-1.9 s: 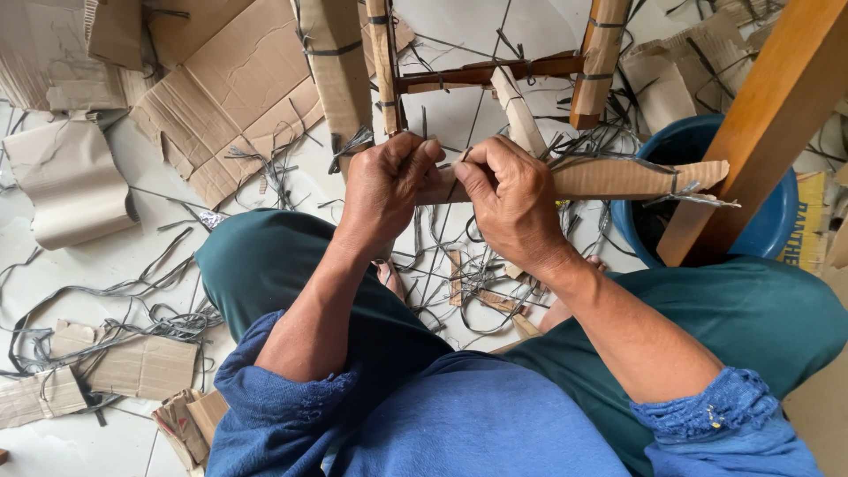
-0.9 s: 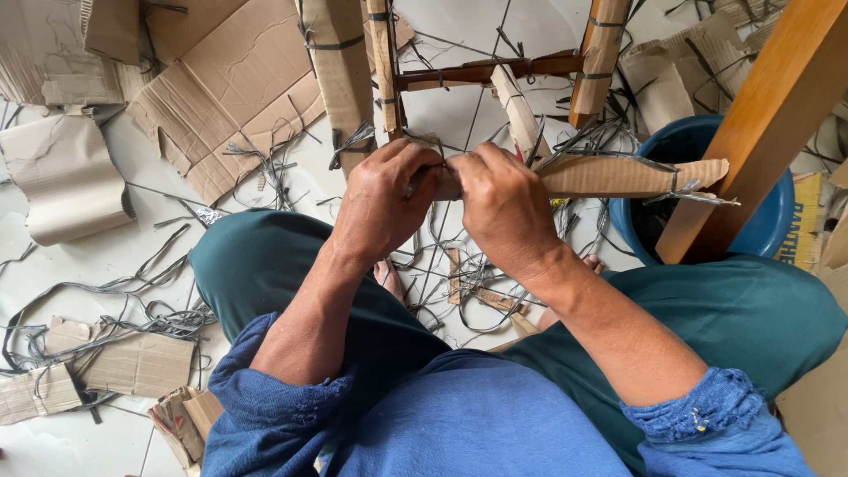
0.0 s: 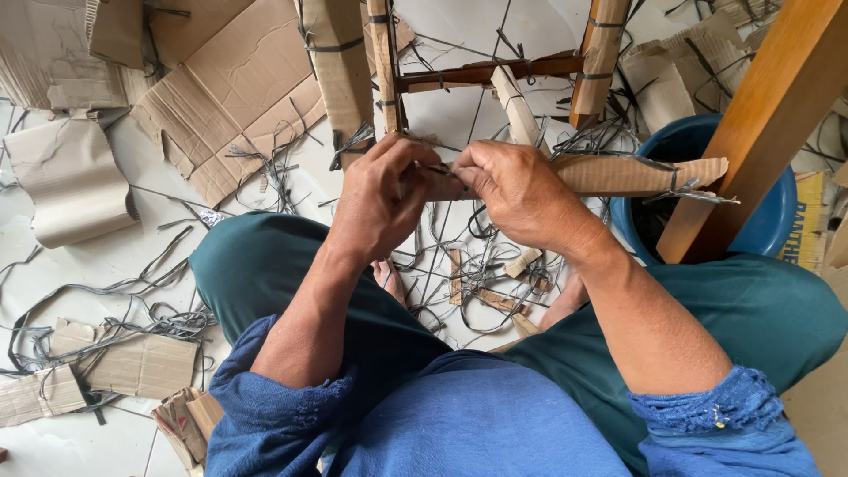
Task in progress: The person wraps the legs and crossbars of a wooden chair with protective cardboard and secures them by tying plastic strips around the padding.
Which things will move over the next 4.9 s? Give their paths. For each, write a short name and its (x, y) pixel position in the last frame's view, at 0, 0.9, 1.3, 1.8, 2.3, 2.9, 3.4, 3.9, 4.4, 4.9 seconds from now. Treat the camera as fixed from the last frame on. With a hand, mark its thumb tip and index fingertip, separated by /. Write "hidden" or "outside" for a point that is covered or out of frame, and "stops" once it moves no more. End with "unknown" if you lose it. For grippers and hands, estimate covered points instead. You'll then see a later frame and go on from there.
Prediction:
dark plastic strip: (444, 168) (418, 186) (427, 186) (435, 187) (442, 194) (448, 177) (438, 172) (434, 175) stops
left hand: (429, 165)/(437, 160) (405, 167)/(394, 173) (403, 159)/(399, 164) (420, 160)/(419, 163) (452, 181)/(445, 189) (444, 193)/(449, 190) (442, 186)/(439, 177) (428, 188)/(426, 150) (431, 193)/(435, 150) (429, 197)/(427, 197)
right hand: (461, 168)/(457, 182) (426, 230)/(433, 240) (453, 230)/(445, 248) (450, 227)/(437, 244) (494, 223)/(482, 250) (471, 188)/(466, 138) (458, 195)/(452, 169) (440, 190)/(438, 183) (447, 188)/(447, 188) (449, 181)/(446, 188)

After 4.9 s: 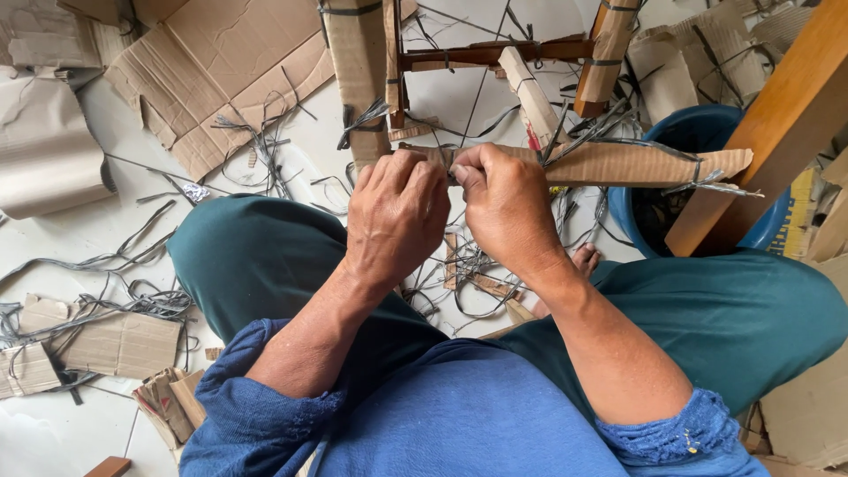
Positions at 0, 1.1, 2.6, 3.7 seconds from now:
wooden chair: (529, 98) (529, 98) (551, 100) (593, 107)
dark plastic strip: (445, 159) (447, 155) (491, 183) (491, 183)
left hand: (440, 178)/(439, 178) (436, 185)/(436, 187) (393, 100)/(367, 109) (583, 166)/(539, 115)
right hand: (461, 162)/(457, 169) (451, 162)/(454, 168) outside outside/(790, 132)

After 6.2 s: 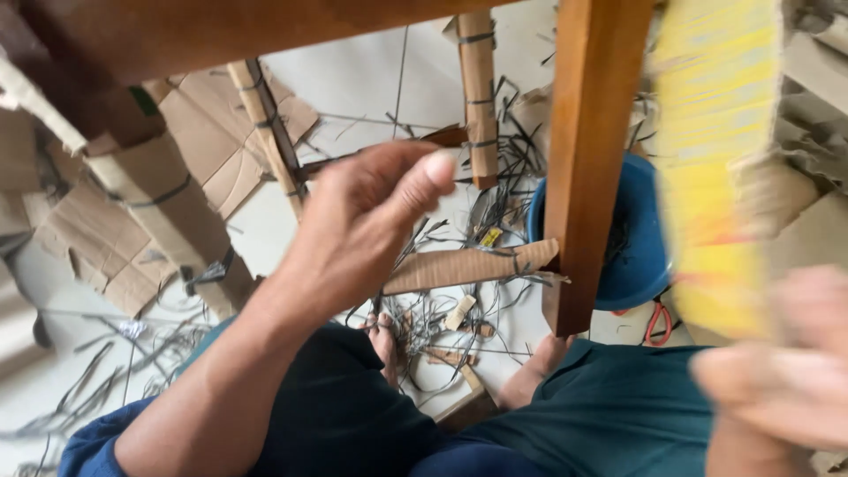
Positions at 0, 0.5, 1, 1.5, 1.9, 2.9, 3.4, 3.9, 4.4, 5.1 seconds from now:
cardboard piece with yellow printed side: (716, 159) (557, 155) (526, 146) (530, 140) (540, 160) (507, 174) (480, 175) (492, 183) (500, 192) (536, 196)
short dark plastic strip: hidden hidden hidden hidden hidden hidden hidden hidden (612, 233) (590, 275)
left hand: (447, 168)/(460, 169) (548, 177)/(552, 177) (563, 187)/(545, 195) (560, 222)/(629, 200) (549, 248)/(622, 240) (601, 319)/(595, 263) (531, 288)/(559, 273) (553, 294)/(583, 273) (550, 298)/(580, 279) (552, 288)/(573, 273)
right hand: (724, 361)/(762, 353) (560, 327)/(598, 270) (566, 274)/(594, 205) (557, 284)/(599, 215) (549, 311)/(591, 252) (558, 319)/(585, 286) (540, 323)/(582, 281) (626, 224)/(625, 225) (622, 215)/(614, 229) (587, 281)/(583, 288)

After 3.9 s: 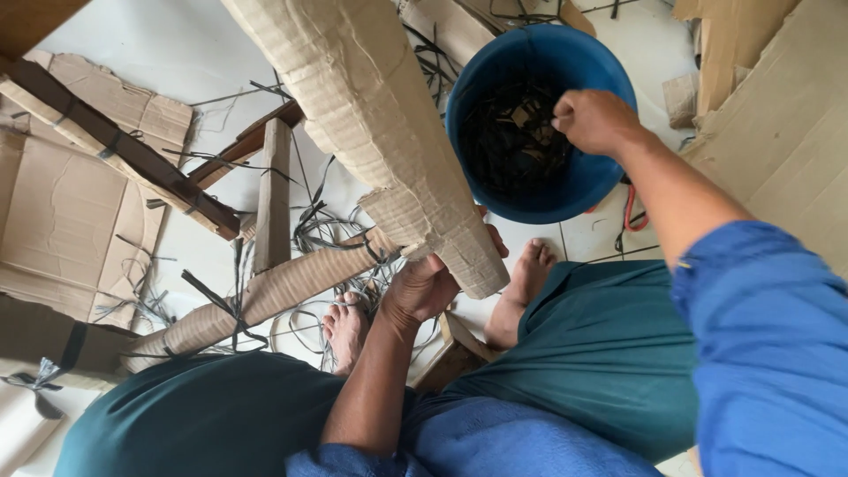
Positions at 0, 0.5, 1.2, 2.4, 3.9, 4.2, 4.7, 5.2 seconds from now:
cardboard piece with yellow printed side: (378, 126) (385, 130) (413, 146) (398, 165) (388, 171) (385, 159) (381, 137) (365, 110)
short dark plastic strip: hidden (549, 131) (508, 199) (492, 234) (475, 248) (466, 247) (497, 266) (539, 124)
left hand: (435, 262)/(482, 214) (441, 261)/(488, 218) (448, 245)/(482, 211) (447, 281)/(442, 299) (460, 267)/(446, 251) (459, 267)/(448, 251) (455, 273)/(460, 251) (459, 267)/(460, 255)
right hand: (555, 119)/(557, 119) (553, 106)/(549, 125) (493, 220)/(496, 225) (491, 242)/(499, 245) (497, 254)/(469, 258) (468, 256)/(473, 255) (517, 268)/(523, 270) (599, 111)/(618, 124)

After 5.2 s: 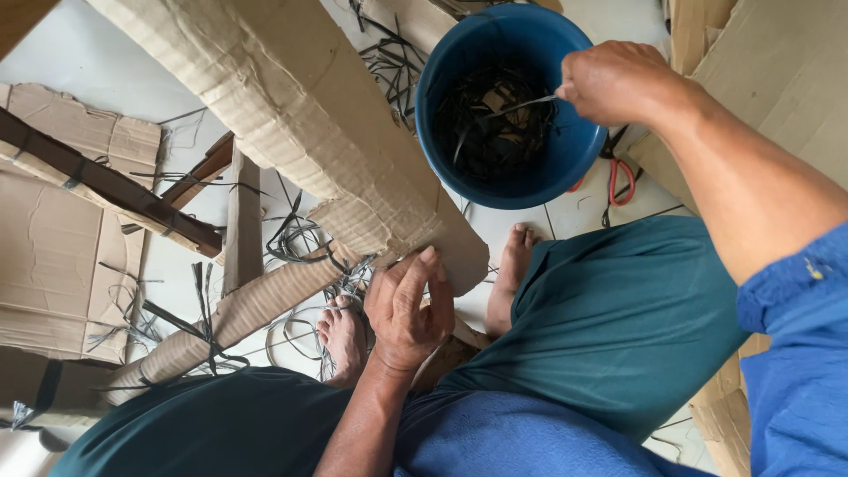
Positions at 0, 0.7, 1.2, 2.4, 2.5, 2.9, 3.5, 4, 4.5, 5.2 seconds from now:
cardboard piece with yellow printed side: (305, 119) (286, 109) (293, 107) (294, 119) stops
short dark plastic strip: (510, 109) (570, 86) hidden hidden hidden hidden hidden hidden hidden hidden
long grey plastic strip: hidden hidden (485, 47) (577, 66) (571, 67) (519, 126) (504, 162) (583, 83) (548, 113) (562, 105)
left hand: (432, 265)/(428, 254) (431, 271)/(440, 253) (428, 272)/(435, 255) (475, 261)/(448, 226) (498, 252)/(464, 193) (502, 188)/(503, 191) (488, 195)/(487, 204) (501, 198)/(498, 202) (496, 198)/(492, 212) (480, 212)/(482, 219)
right hand: (564, 90)/(585, 102) (455, 85)/(474, 74) (483, 15)/(479, 20) outside outside (525, 9)/(518, 40) (528, 154)/(526, 164) outside outside outside

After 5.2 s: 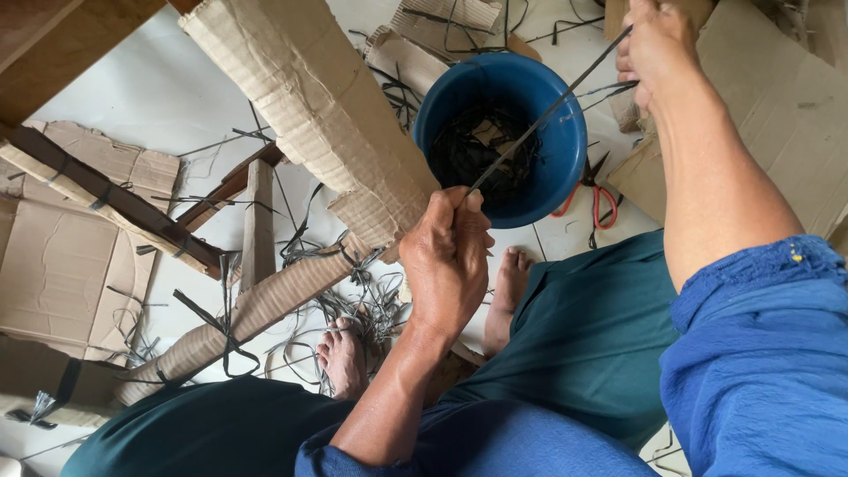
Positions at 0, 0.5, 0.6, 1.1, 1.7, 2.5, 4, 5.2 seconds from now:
cardboard piece with yellow printed side: (318, 117) (318, 117) (318, 117) (318, 117) (318, 117) (318, 117) (357, 187) (360, 197)
long grey plastic strip: (541, 122) (479, 179) (473, 177) (467, 181) (524, 107) (478, 255) (370, 238) (370, 254)
left hand: (474, 203)/(476, 209) (472, 201)/(474, 210) (469, 199)/(473, 207) (470, 198)/(475, 208) (461, 203)/(460, 200) (446, 244)/(469, 237) (389, 226)/(408, 245) (362, 277)/(387, 291)
right hand: outside/(625, 23) (554, 32)/(524, 25) (513, 131)/(471, 110) (531, 132)/(514, 88) (563, 108)/(550, 135) (440, 274)/(464, 254) (415, 278)/(441, 224) (413, 282)/(439, 223)

